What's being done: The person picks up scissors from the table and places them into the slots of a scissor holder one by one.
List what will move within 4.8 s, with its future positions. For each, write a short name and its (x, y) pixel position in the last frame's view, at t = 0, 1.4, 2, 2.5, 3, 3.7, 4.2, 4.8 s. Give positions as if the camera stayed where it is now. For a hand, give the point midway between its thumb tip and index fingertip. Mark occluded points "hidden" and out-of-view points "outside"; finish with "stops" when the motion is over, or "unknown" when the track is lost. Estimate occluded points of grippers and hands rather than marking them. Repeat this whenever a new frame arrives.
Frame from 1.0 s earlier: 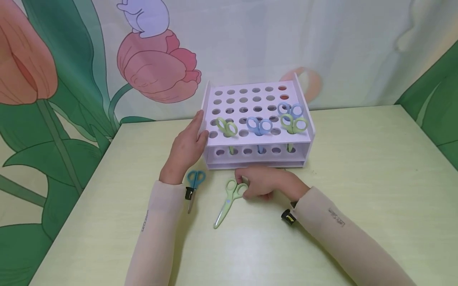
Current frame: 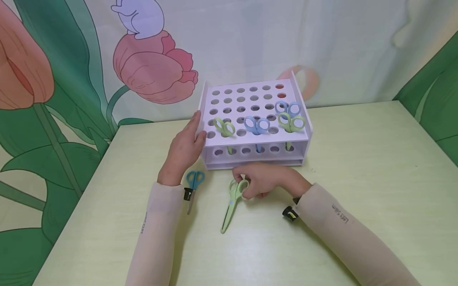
light green scissors: (233, 202) (233, 164) (238, 156) (267, 102) (262, 95) (256, 109) (256, 115) (256, 115)
right hand: (244, 186) (239, 157) (243, 145) (271, 86) (266, 86) (258, 103) (258, 107) (281, 96)

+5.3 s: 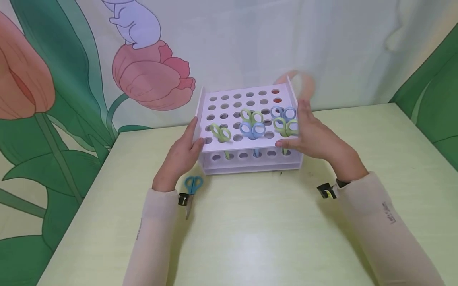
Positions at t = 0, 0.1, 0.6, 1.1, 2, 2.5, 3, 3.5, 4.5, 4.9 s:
teal-handled scissors with metal blades: (192, 193) (192, 193) (192, 193) (192, 193) (200, 189) (200, 187) (192, 174) (188, 161) (182, 157) (185, 155)
left hand: (202, 128) (202, 129) (200, 135) (190, 169) (194, 181) (192, 181) (189, 166) (183, 153) (177, 147) (176, 149)

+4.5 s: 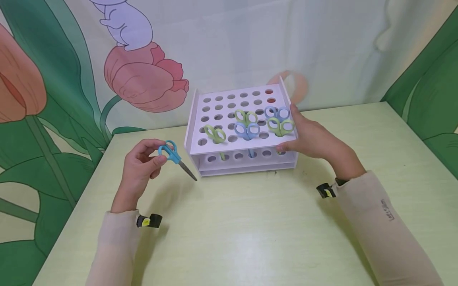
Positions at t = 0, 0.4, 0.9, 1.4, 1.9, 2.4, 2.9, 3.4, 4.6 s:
teal-handled scissors with metal blades: (177, 159) (180, 157) (183, 159) (183, 124) (201, 107) (210, 113) (204, 114) (213, 122) (213, 123)
left hand: (172, 149) (171, 152) (178, 148) (174, 109) (189, 101) (199, 106) (194, 106) (207, 116) (205, 120)

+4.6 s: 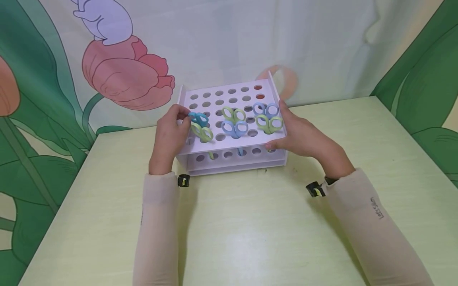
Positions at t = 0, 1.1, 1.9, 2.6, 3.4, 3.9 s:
left hand: (192, 118) (197, 120) (196, 120) (205, 118) (205, 127) (205, 129)

